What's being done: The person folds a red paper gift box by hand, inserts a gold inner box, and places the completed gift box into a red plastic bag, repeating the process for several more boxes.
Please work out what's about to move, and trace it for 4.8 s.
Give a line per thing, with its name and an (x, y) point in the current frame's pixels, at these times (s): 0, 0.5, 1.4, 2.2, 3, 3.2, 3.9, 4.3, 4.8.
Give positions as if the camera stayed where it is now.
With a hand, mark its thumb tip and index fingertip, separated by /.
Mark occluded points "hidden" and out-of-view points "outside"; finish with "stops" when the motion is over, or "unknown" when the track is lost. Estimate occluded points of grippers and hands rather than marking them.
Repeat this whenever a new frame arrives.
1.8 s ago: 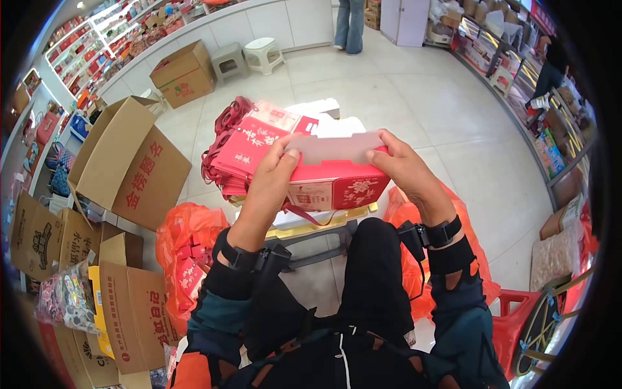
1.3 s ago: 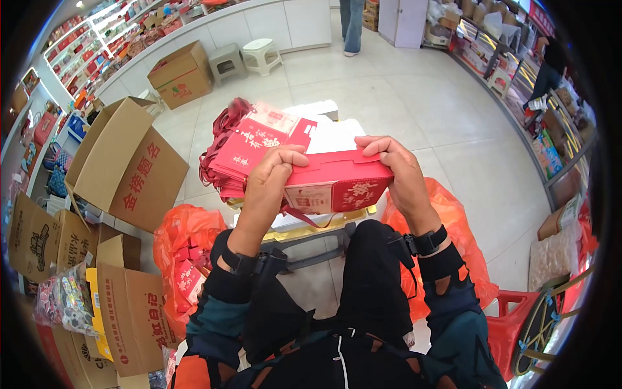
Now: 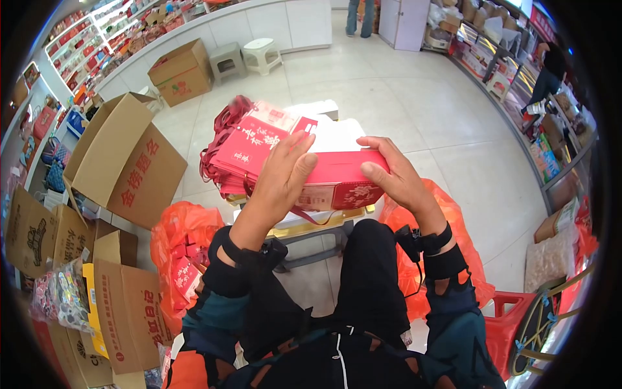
red paper gift box with handles: (338, 179) (362, 181) (346, 233) (360, 244) (353, 235) (334, 238) (334, 253) (336, 247) (336, 236)
gold inner box: hidden hidden hidden (438, 278) (466, 243) (434, 237) (405, 208) (388, 207) (378, 199)
left hand: (313, 159)/(308, 138) (248, 144)/(289, 145) (304, 228)/(315, 225) (308, 229)/(316, 225) (295, 225)/(320, 221) (278, 233)/(303, 222) (295, 254)/(319, 241) (299, 254)/(314, 241) (304, 251)/(309, 235)
right hand: (363, 165)/(361, 142) (407, 158)/(387, 160) (432, 269)/(428, 271) (444, 284)/(446, 280) (495, 262)/(495, 239) (470, 257)/(474, 226) (441, 233)/(455, 212) (424, 227)/(442, 209) (403, 237)/(421, 210)

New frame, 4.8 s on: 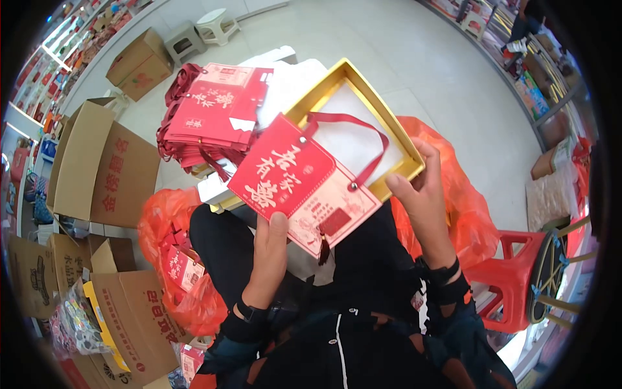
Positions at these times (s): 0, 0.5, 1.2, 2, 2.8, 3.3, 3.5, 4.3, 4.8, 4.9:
red paper gift box with handles: (303, 187) (288, 211) (147, 272) (124, 276) stops
red paper gift box with handles: (220, 101) (220, 101) (220, 101) (220, 101) (220, 102) (225, 103) (227, 104) (222, 102) (214, 88) (215, 90)
left hand: (274, 212)/(281, 192) (268, 230)/(259, 202) (149, 272)/(159, 263) (151, 234)/(142, 227) (184, 127)/(170, 124) (193, 129)/(181, 126) (194, 131)/(181, 123) (187, 130)/(180, 126) (163, 141)/(168, 134) (163, 149)/(169, 140)
right hand: (389, 175)/(406, 141) (351, 215)/(341, 195) (317, 213)/(312, 197) (419, 147)/(412, 150) (254, 166)/(249, 142) (261, 136)/(257, 128) (266, 112)/(260, 118) (274, 111)/(266, 119) (275, 118)/(255, 127) (277, 123)/(257, 132)

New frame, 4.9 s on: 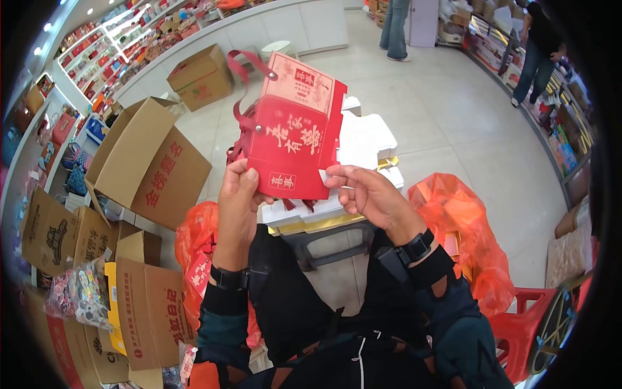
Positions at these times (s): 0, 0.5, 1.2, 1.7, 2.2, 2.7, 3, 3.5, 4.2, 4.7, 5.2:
red paper gift box with handles: (296, 128) (302, 133) (348, 185) (359, 192) (334, 208) (363, 223) (360, 234) (369, 214) (356, 225) (364, 221) (365, 219)
left hand: (252, 169)/(255, 162) (263, 188)/(265, 182) (300, 235)/(299, 222) (312, 258)/(298, 219) (330, 290)/(329, 265) (378, 226)/(381, 204) (388, 212)/(388, 186) (302, 197)/(295, 183) (306, 200)/(313, 197) (288, 221)/(287, 184) (325, 261)/(321, 208)
right hand: (350, 170)/(330, 173) (363, 173)/(345, 178) (388, 191)/(364, 179) (400, 198)/(376, 189) (380, 213)/(359, 215) (390, 239)/(375, 212) (394, 224)/(381, 222) (424, 194)/(409, 189) (408, 201)/(396, 201) (419, 191)/(406, 194) (416, 191)/(402, 196)

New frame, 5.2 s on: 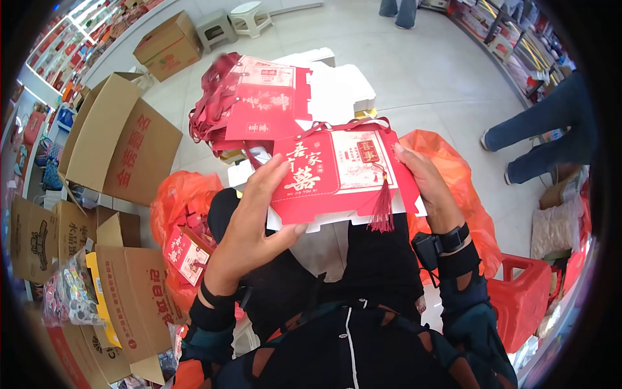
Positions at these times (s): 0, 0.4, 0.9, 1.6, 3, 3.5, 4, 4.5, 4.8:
red paper gift box with handles: (342, 177) (336, 132) (364, 121) (351, 117) (363, 116) (352, 121) stops
left hand: (298, 226)/(288, 165) (270, 142)/(275, 134) (314, 90)/(309, 100) (303, 71)/(293, 49) (346, 132)/(359, 109) (275, 112)/(275, 98) (301, 109)/(291, 88) (295, 106)/(304, 99) (307, 107)/(305, 106)
right hand: (399, 145)/(383, 151) (440, 131)/(421, 117) (450, 94)/(414, 65) (405, 105)/(401, 106) (386, 102)/(376, 95) (388, 101)/(379, 93) (381, 102)/(374, 87) (395, 92)/(389, 88) (394, 95)/(387, 95)

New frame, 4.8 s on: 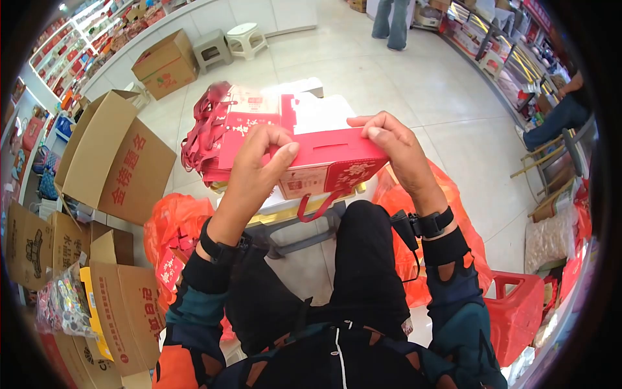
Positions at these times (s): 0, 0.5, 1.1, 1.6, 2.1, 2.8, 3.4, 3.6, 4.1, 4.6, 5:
red paper gift box with handles: (328, 162) (328, 162) (328, 163) (326, 162) (335, 167) (352, 232) (352, 224) (354, 230) (354, 234) (348, 229) (335, 253)
gold inner box: hidden hidden hidden hidden hidden hidden (435, 262) (433, 264) (435, 263) (475, 255) (435, 255)
left hand: (289, 148)/(288, 146) (297, 147)/(294, 136) (288, 139)/(293, 137) (272, 124)/(292, 122) (285, 135)/(300, 123) (321, 197)/(332, 177) (305, 195)/(321, 191) (308, 199)/(322, 197) (307, 202)/(326, 201) (296, 203)/(321, 204) (295, 219)/(317, 222)
right hand: (375, 133)/(367, 133) (365, 140)/(355, 127) (368, 129)/(354, 125) (385, 110)/(358, 110) (393, 113)/(365, 110) (382, 211)/(359, 211) (434, 260)/(434, 256) (428, 270)/(430, 261) (432, 275)/(436, 266) (500, 257)/(499, 248) (480, 227)/(467, 211)

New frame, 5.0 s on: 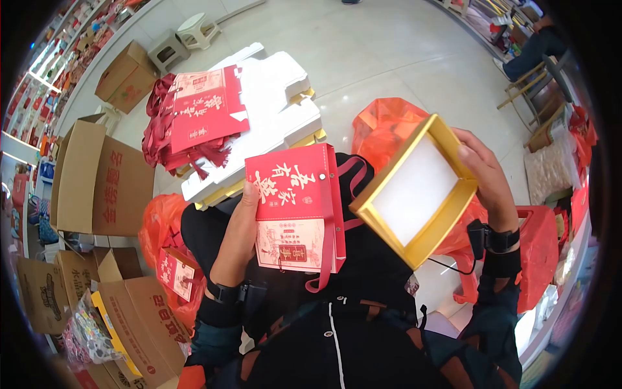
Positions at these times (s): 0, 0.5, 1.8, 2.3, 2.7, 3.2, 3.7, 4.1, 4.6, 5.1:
red paper gift box with handles: (294, 208) (291, 223) (282, 212) (154, 252) (167, 275) (145, 279) stops
gold inner box: (415, 191) (374, 224) (326, 197) hidden hidden hidden hidden hidden hidden hidden
red paper gift box with handles: (207, 107) (207, 107) (207, 107) (207, 107) (207, 107) (207, 107) (206, 104) (221, 100) (239, 112) (246, 111)
left hand: (246, 181)/(276, 181) (248, 195)/(273, 196) (237, 204)/(247, 190) (134, 260)/(145, 244) (150, 282)/(158, 276) (136, 205)/(127, 196) (174, 128)/(173, 127) (169, 147)/(174, 141) (181, 158)/(187, 148) (191, 162)/(196, 150)
right hand: (461, 148)/(442, 134) (395, 172)/(380, 159) (347, 172)/(335, 151) (237, 188)/(243, 157) (354, 156)/(346, 156) (310, 134)/(309, 123) (246, 109)/(247, 110) (259, 120)/(243, 115) (260, 128)/(252, 123) (260, 137)/(263, 114)

